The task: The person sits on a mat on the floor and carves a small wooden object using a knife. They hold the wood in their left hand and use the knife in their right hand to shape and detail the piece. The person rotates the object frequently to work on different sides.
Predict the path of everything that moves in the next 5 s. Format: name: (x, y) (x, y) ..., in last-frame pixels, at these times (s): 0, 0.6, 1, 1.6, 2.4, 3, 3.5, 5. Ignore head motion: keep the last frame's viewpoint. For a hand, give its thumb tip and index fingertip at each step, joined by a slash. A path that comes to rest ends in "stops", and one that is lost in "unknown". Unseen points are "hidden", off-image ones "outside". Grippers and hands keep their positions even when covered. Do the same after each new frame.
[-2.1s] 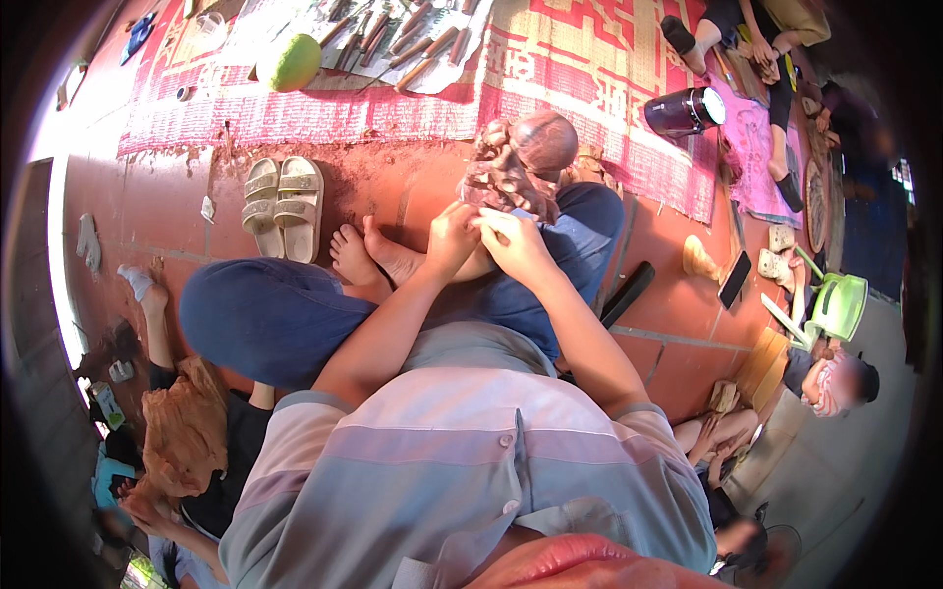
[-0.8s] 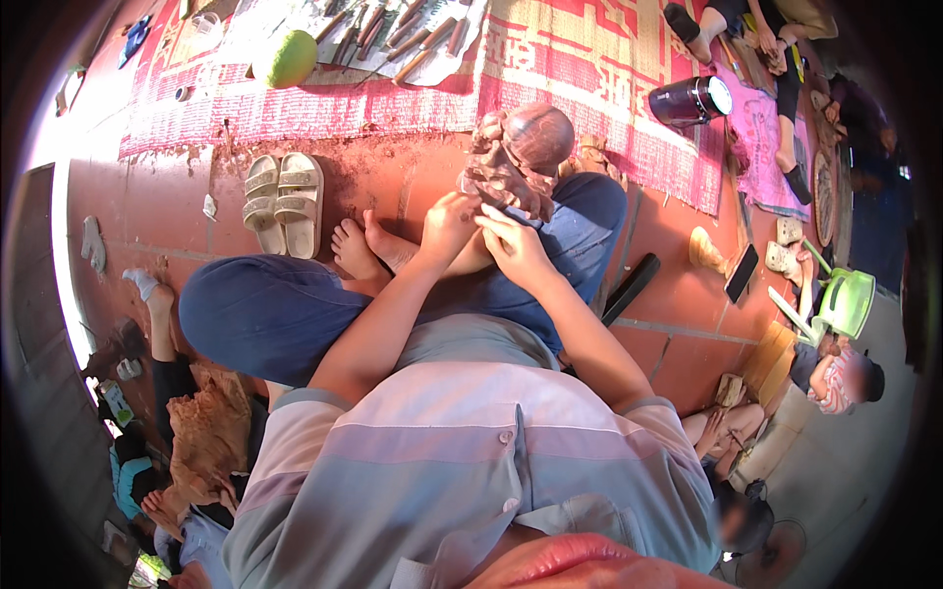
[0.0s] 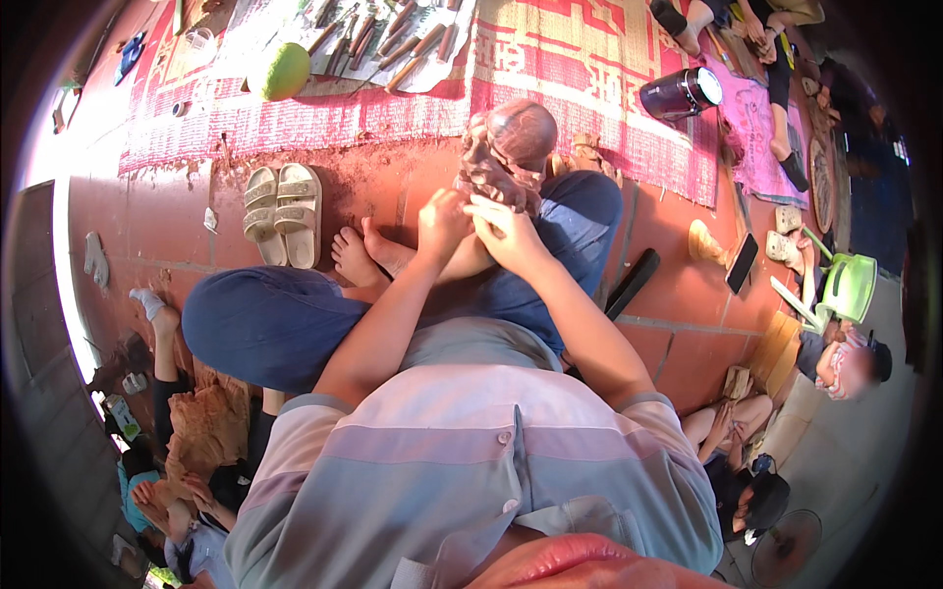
carved wooden statue: (505, 156) (511, 156) (506, 157) (503, 161) (499, 158) (505, 159) (498, 155) (486, 150)
flat metal carving knife: (486, 202) (505, 214) (492, 206) (497, 213) (485, 205) (503, 218) (481, 202) (487, 214)

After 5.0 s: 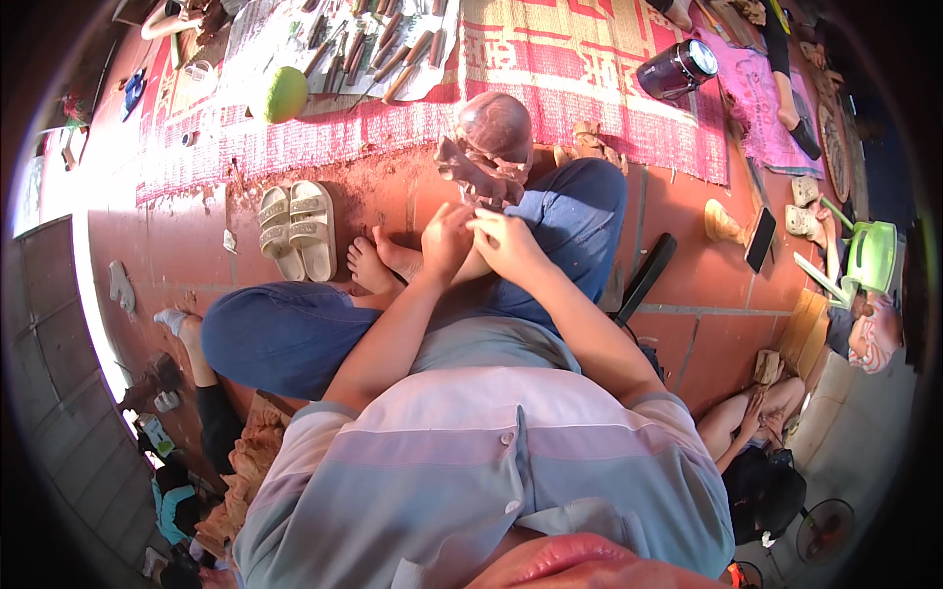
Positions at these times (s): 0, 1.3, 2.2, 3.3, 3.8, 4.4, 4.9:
carved wooden statue: (486, 150) (479, 150) (475, 150) (505, 149) (530, 134) (545, 125) (538, 127)
flat metal carving knife: (491, 214) (487, 213) (495, 220) (503, 212) (589, 204) (634, 148) (610, 175)
left hand: (466, 220)/(469, 205) (464, 219)/(466, 205) (471, 224)/(472, 210) (485, 219)/(486, 202) (485, 230)/(493, 193) (383, 208)/(383, 205) (493, 217)/(481, 187)
right hand: (477, 232)/(467, 221) (475, 234)/(466, 223) (482, 238)/(475, 228) (493, 228)/(487, 219) (633, 209)/(613, 196) (658, 149)/(638, 135) (643, 181)/(626, 171)

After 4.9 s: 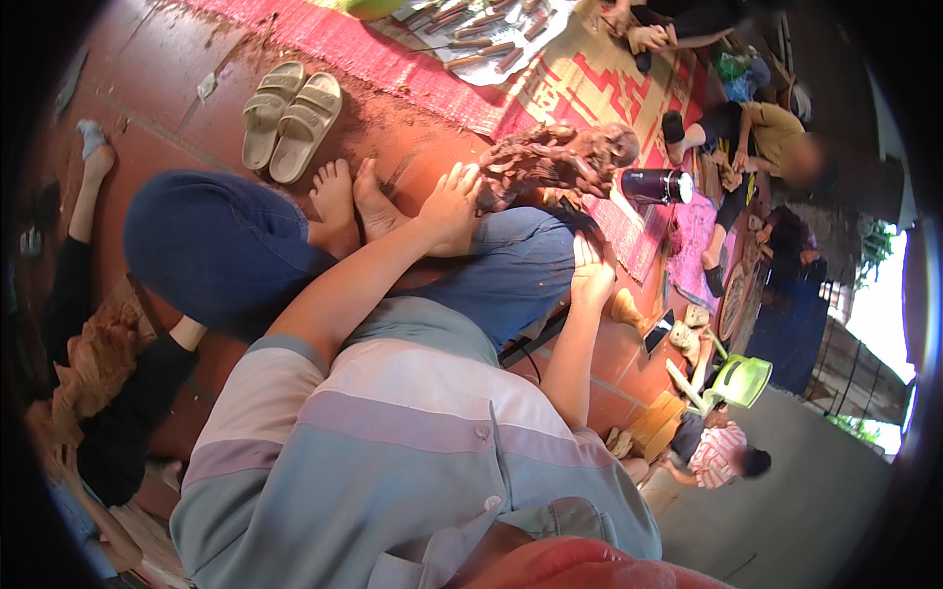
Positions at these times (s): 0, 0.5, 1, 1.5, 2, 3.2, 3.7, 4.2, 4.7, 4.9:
carved wooden statue: (550, 165) (543, 165) (549, 184) (511, 180) (526, 170) (460, 154) (455, 145) (467, 145) (472, 141) (470, 138)
flat metal carving knife: (585, 228) (588, 242) (657, 246) (697, 320) (601, 254) (494, 205) (488, 202) (482, 200) (485, 193) (484, 189)
left hand: (473, 211)/(479, 182) (485, 115)/(478, 94) (599, 171)/(630, 137) (574, 135)/(557, 108) (584, 140)/(597, 130) (464, 206)/(475, 197) (464, 198)/(474, 191) (456, 196)/(468, 189) (460, 191)/(471, 184) (462, 191)/(472, 181)
right hand: (610, 244)/(597, 232) (610, 252)/(599, 240) (675, 286)/(668, 265) (703, 374)/(703, 346) (608, 265)/(600, 250) (478, 212)/(477, 204) (463, 213)/(468, 201) (457, 212)/(460, 199) (465, 208)/(465, 195) (465, 205)/(466, 192)

